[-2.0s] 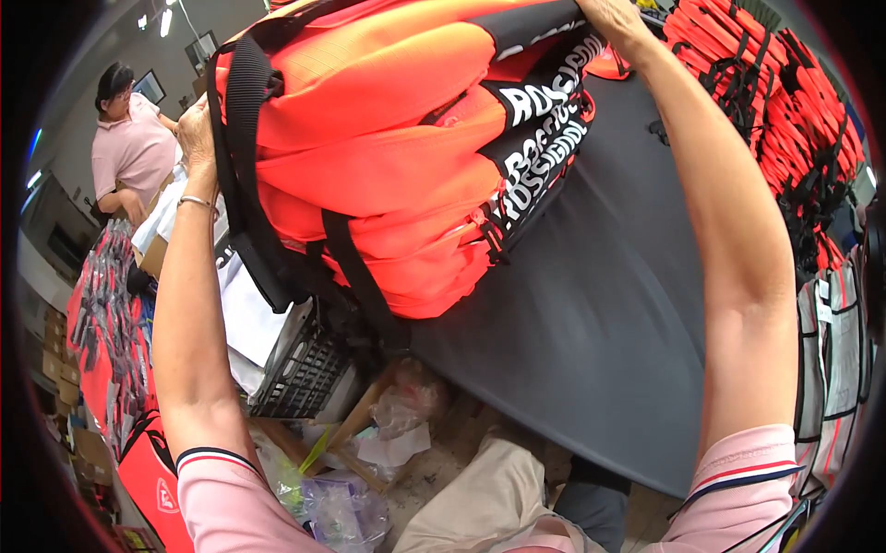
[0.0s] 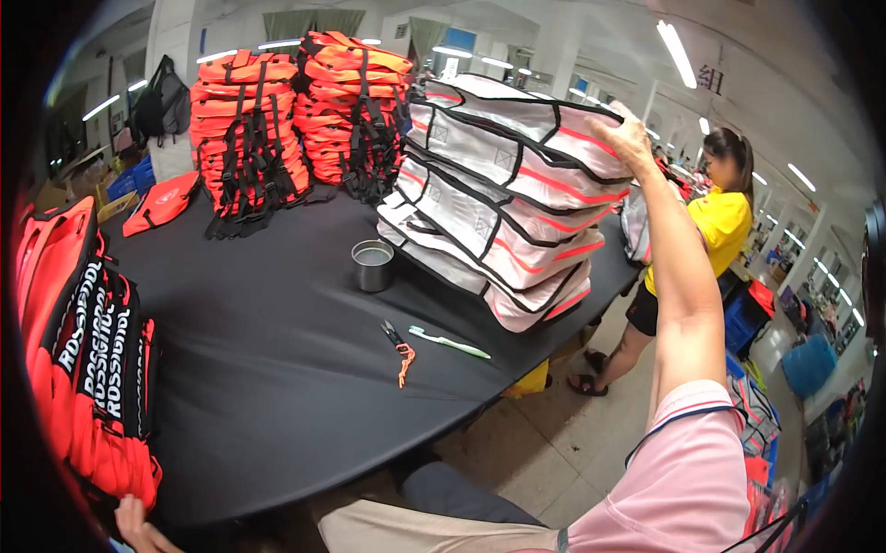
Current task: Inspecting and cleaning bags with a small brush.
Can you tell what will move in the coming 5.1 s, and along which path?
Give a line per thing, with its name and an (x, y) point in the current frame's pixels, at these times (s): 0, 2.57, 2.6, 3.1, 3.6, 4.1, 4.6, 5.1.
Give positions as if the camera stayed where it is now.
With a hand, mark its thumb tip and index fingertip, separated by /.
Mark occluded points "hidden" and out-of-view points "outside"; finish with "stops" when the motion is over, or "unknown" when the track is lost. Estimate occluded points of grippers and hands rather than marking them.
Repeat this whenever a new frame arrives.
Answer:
pale pink inside-out bag with black trim: (519, 118) (270, 491) (269, 489) (252, 448) (251, 443) (273, 418) (268, 428) (272, 437)
black thread snips with orange cord: (396, 340) (396, 340) (396, 340) (396, 340) (396, 340) (401, 343) (301, 516) outside
green and white toothbrush: (451, 343) hidden hidden (424, 335) (464, 336) (457, 340) stops
left hand: (136, 523)/(128, 502) (218, 551)/(176, 516) (219, 552)/(177, 516) outside outside/(230, 550) (222, 540)/(223, 521) (308, 525)/(303, 511) (331, 517)/(334, 503)
right hand: (589, 122)/(613, 103) (452, 351)/(418, 354) (443, 339)/(410, 342) (427, 315)/(422, 312) (434, 327)/(432, 321) (409, 345)/(412, 335) (342, 461)/(336, 441) (357, 507)/(351, 504)

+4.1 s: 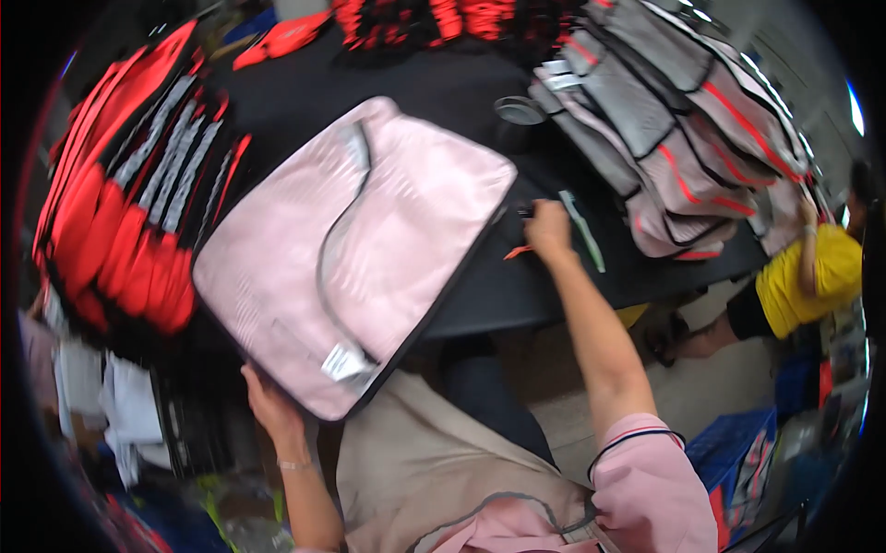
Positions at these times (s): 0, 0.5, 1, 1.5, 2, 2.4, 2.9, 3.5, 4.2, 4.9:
pale pink inside-out bag with black trim: (353, 249) (342, 259) (342, 269) (350, 275) (364, 280) (358, 289) (304, 282) (291, 265) (304, 287) (335, 282)
black thread snips with orange cord: (526, 212) (371, 344) (362, 408) (378, 409) (425, 371) (362, 434) (269, 404) (279, 391) (271, 346) (266, 402)
left hand: (244, 367)/(256, 346) (341, 373)/(343, 355) (368, 373)/(379, 358) (325, 391)/(317, 376) (363, 381)/(355, 373) (383, 405)/(377, 374) (340, 375)/(333, 342) (338, 347)/(344, 332) (367, 389)/(381, 395) (291, 342)/(246, 334)
right hand: (528, 219)/(535, 211) (410, 318)/(413, 294) (401, 375)/(396, 371) (397, 395)/(402, 386) (463, 349)/(442, 338) (409, 404)/(382, 389) (321, 360)/(325, 335) (338, 323)/(341, 313) (346, 266)/(354, 268) (325, 346)/(320, 328)

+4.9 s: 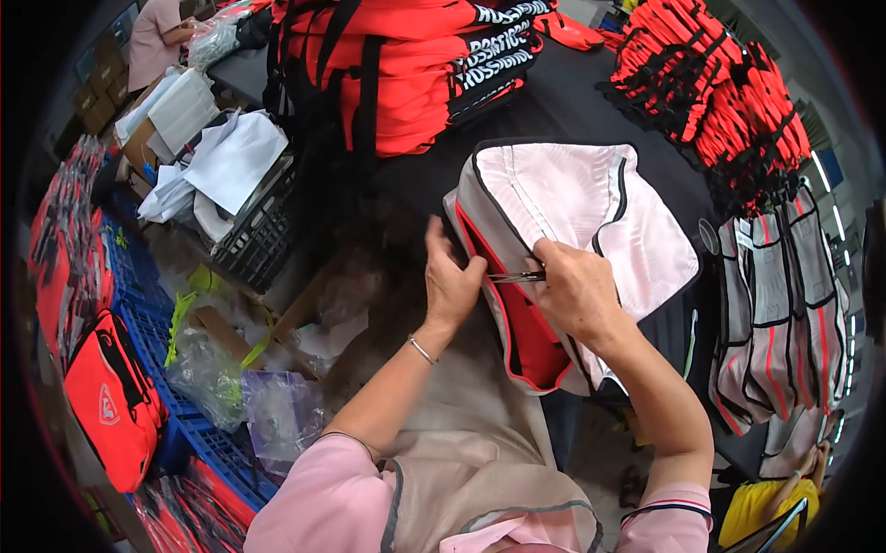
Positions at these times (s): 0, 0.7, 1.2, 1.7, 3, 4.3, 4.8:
pale pink inside-out bag with black trim: (574, 242) (568, 261) (560, 274) (562, 268) (559, 279) (555, 275) (554, 283)
black thread snips with orange cord: (521, 276) (518, 337) (515, 303) (509, 258) (528, 243) (529, 307) (547, 293)
left hand: (479, 251)/(435, 213) (438, 240)/(452, 252) (469, 252)/(471, 246) (471, 253)/(481, 243) (489, 297)/(480, 285) (495, 300)/(501, 297) (510, 339)/(502, 321)
right hand: (535, 276)/(545, 261) (525, 312)/(535, 314) (499, 316)/(511, 282) (511, 271)/(525, 256) (524, 247)/(527, 246) (533, 318)/(546, 308) (542, 297)/(546, 295)

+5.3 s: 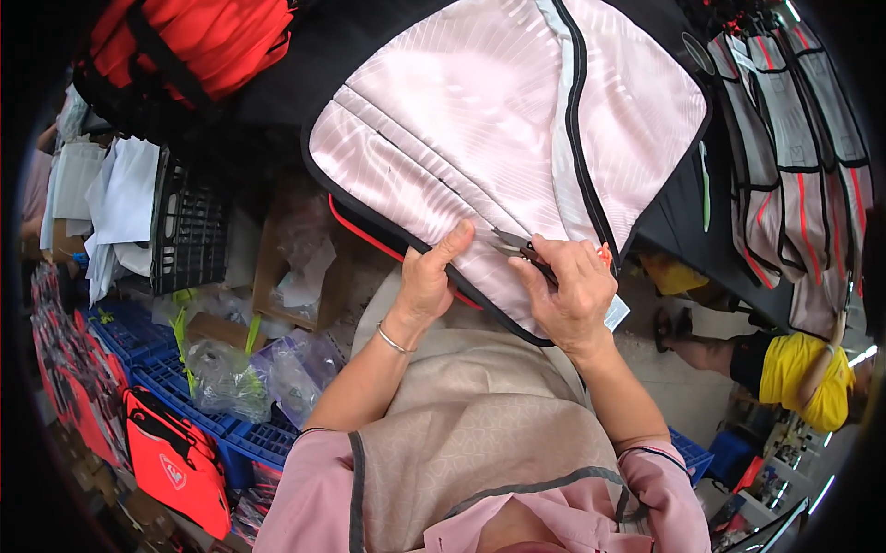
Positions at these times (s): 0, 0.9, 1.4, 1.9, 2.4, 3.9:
black thread snips with orange cord: (523, 249) (518, 240) (534, 226) (506, 185) (511, 223) (525, 234)
left hand: (465, 226)/(467, 205) (463, 226)/(465, 211) (459, 224)/(459, 202) (458, 238)/(458, 222) (454, 230)/(462, 218) (450, 228)/(483, 225)
right hand: (515, 261)/(536, 243) (517, 253)/(536, 235) (510, 234)/(537, 208) (487, 192)/(505, 170) (508, 236)/(527, 215) (524, 246)/(547, 229)

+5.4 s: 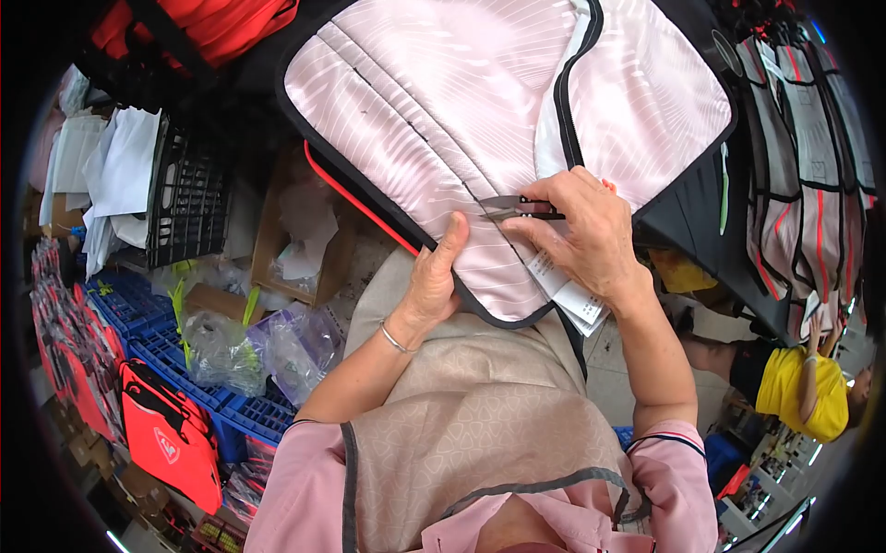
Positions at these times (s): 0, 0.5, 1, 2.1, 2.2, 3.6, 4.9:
pale pink inside-out bag with black trim: (501, 131) (500, 133) (505, 134) (505, 134) (505, 134) (514, 109) (515, 107)
black thread snips with orange cord: (518, 207) (502, 201) (532, 304) (523, 240) (522, 240) (532, 199) (454, 122)
left hand: (455, 213)/(490, 209) (458, 213)/(495, 214) (419, 250)/(411, 225) (475, 257)/(464, 258) (474, 257)/(464, 257) (396, 166)/(368, 157) (400, 131)/(422, 120)
right hand: (515, 229)/(533, 197) (513, 215)/(528, 194) (523, 320)/(521, 257) (529, 253)/(548, 235) (527, 253)/(546, 236) (518, 212)/(536, 191) (461, 135)/(487, 122)

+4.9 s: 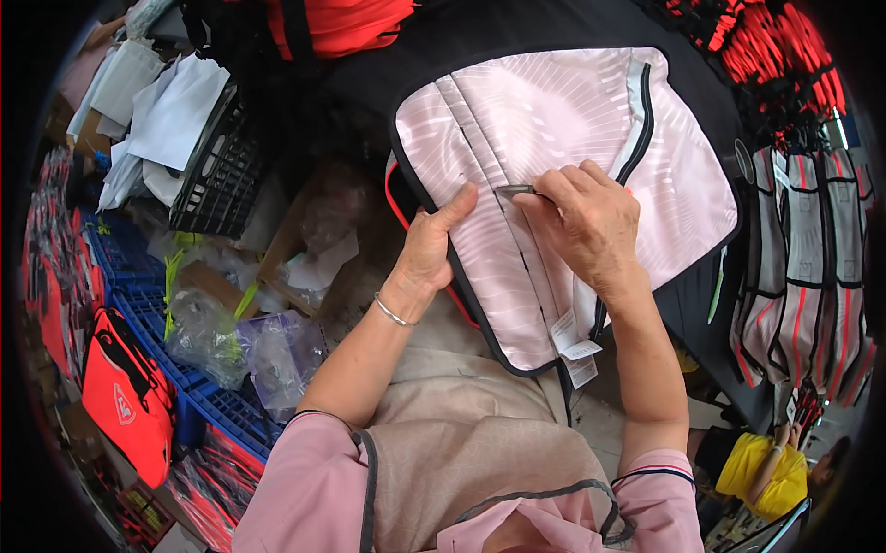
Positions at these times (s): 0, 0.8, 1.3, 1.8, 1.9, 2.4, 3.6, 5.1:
pale pink inside-out bag with black trim: (561, 187) (569, 194) (570, 194) (568, 190) (566, 190) (566, 191) (547, 204) (548, 210)
black thread snips with orange cord: (521, 191) (497, 155) (485, 158) (442, 169) (440, 169) (435, 168) (646, 199) (619, 292)
left hand: (471, 185)/(484, 179) (420, 175)/(473, 165) (408, 177)/(415, 171) (401, 166)/(417, 163) (400, 166)/(416, 163) (401, 171)/(419, 162) (501, 301)/(481, 262) (462, 250)/(429, 192)
right hand: (523, 203)/(548, 198) (494, 165)/(519, 161) (474, 169)/(494, 158) (443, 183)/(465, 174) (442, 182)/(463, 175) (445, 178)/(456, 166) (631, 188)/(639, 181) (597, 283)/(596, 299)

